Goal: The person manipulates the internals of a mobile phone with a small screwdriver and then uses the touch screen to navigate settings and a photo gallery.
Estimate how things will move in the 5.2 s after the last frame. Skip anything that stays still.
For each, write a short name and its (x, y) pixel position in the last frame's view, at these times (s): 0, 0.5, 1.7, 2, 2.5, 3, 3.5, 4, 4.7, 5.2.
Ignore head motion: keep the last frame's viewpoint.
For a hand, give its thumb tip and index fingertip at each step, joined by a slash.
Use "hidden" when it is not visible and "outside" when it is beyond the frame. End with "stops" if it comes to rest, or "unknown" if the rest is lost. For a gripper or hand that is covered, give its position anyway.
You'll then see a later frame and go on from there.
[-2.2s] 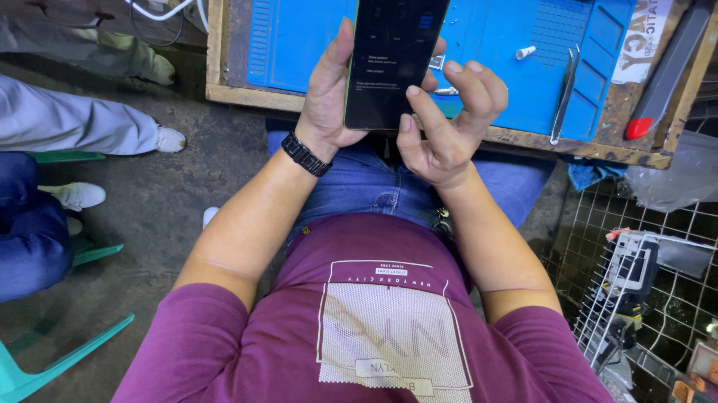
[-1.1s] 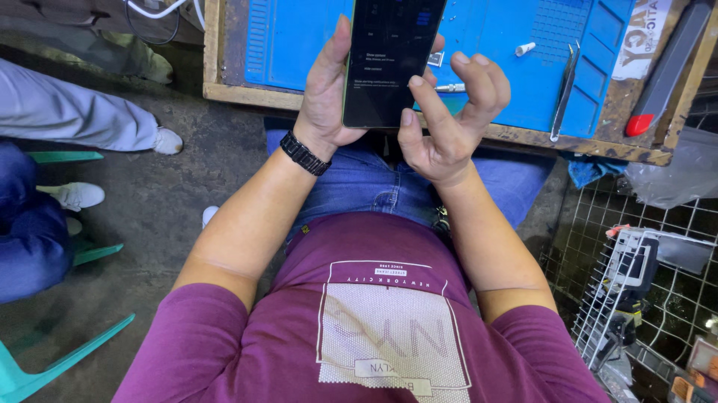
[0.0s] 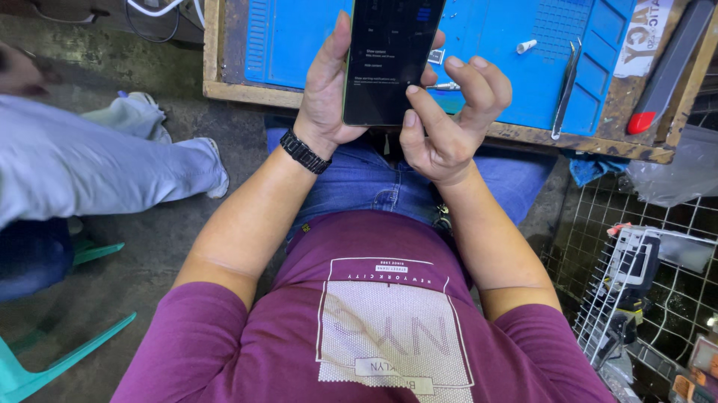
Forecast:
right hand: (406, 113)/(410, 90) (406, 112)/(410, 89) (406, 111)/(411, 89) (407, 111)/(411, 88) (405, 110)/(408, 86) (409, 109)/(413, 87) (407, 103)/(409, 81) (415, 80)/(438, 42) (419, 44)/outside (416, 57)/(442, 17)

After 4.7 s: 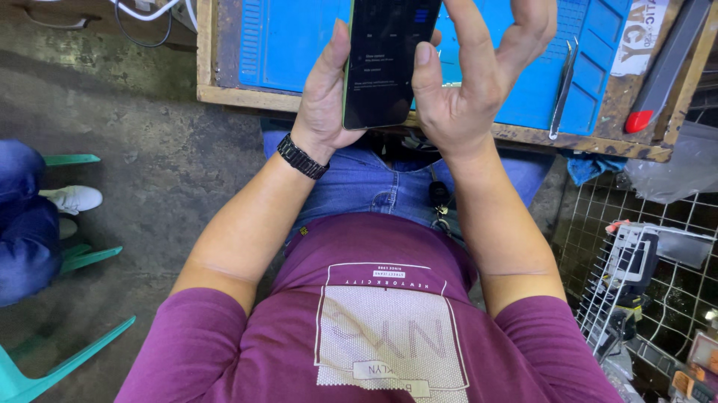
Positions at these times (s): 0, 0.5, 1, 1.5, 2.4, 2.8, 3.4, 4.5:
left hand: (333, 24)/(409, 22) (337, 27)/(405, 24) (341, 31)/(404, 23) (338, 32)/(405, 21) (343, 35)/(400, 31) (345, 37)/(393, 29) (332, 26)/(408, 23) (323, 20)/(403, 17)
right hand: (416, 47)/outside (414, 60)/(439, 20) (412, 56)/(436, 13) (415, 47)/outside (389, 59)/outside (377, 62)/outside (397, 111)/(409, 79) (381, 148)/(382, 124)

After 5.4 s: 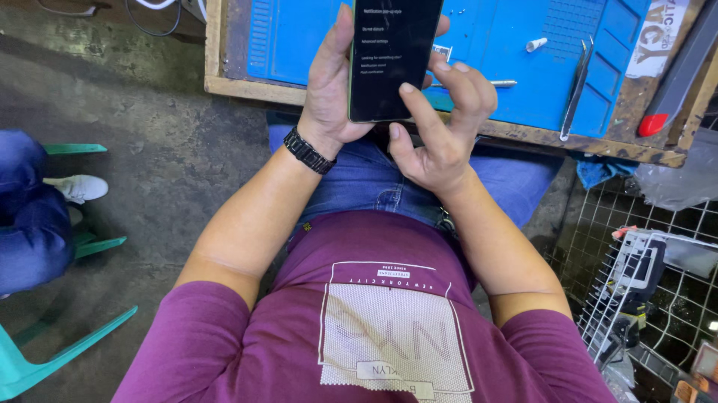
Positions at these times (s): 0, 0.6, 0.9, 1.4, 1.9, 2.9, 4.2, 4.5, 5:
left hand: (335, 8)/(416, 7) (349, 21)/(413, 19) (354, 28)/(402, 19) (352, 26)/(397, 21) (347, 23)/(419, 19) (351, 28)/(411, 25) (339, 14)/(421, 16) stops
right hand: (387, 126)/(401, 91) (385, 78)/(419, 11) (368, 56)/outside (371, 50)/outside (400, 41)/outside (387, 45)/outside (435, 77)/(454, 43) (427, 87)/(442, 55) (389, 140)/(392, 113)

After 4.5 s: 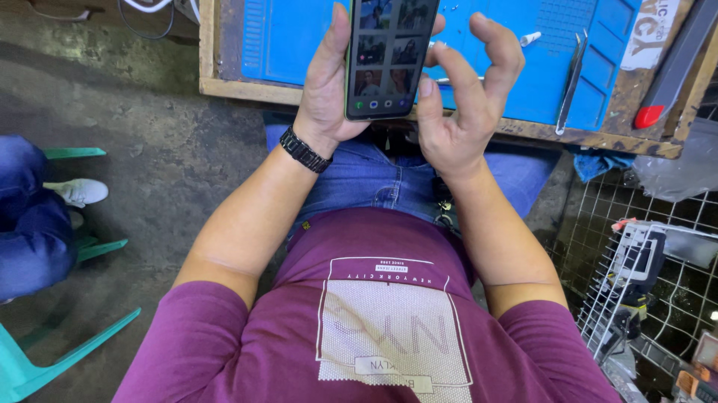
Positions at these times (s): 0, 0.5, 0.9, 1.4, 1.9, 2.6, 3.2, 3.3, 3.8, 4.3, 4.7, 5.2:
left hand: (328, 11)/(412, 11) (325, 11)/(411, 11) (324, 11)/(412, 11) (324, 11)/(411, 9) (324, 10)/(411, 11) (324, 12)/(409, 11) (328, 12)/(411, 15) (330, 18)/(411, 21) (335, 20)/(412, 22) (336, 20)/(408, 27) (335, 19)/(413, 19) (331, 20)/(391, 4)
right hand: (420, 85)/(434, 52) (384, 139)/(386, 112) (388, 132)/(394, 104) (388, 140)/(391, 114) (379, 121)/(392, 82) (384, 114)/(401, 77) (397, 75)/(439, 14) (400, 55)/outside (412, 42)/outside (407, 47)/outside (418, 57)/(441, 12) (416, 120)/(428, 87)

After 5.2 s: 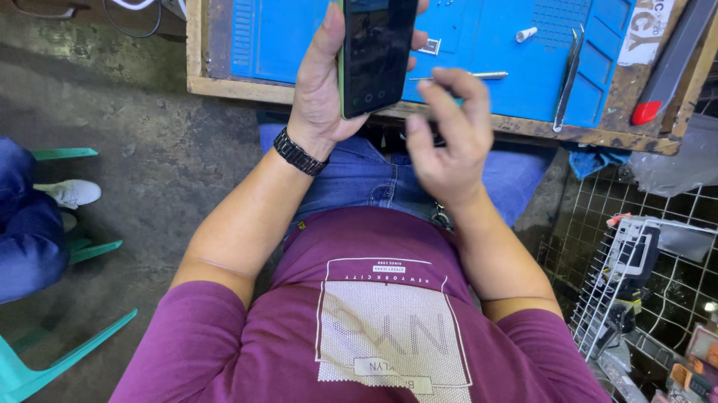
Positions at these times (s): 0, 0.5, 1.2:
green-edged smartphone: (379, 34) (394, 38) (424, 32)
left hand: (327, 14)/outside (391, 17)/outside (408, 28)/outside
right hand: (413, 116)/(425, 83) (410, 105)/(424, 82) (446, 79)/(480, 39)

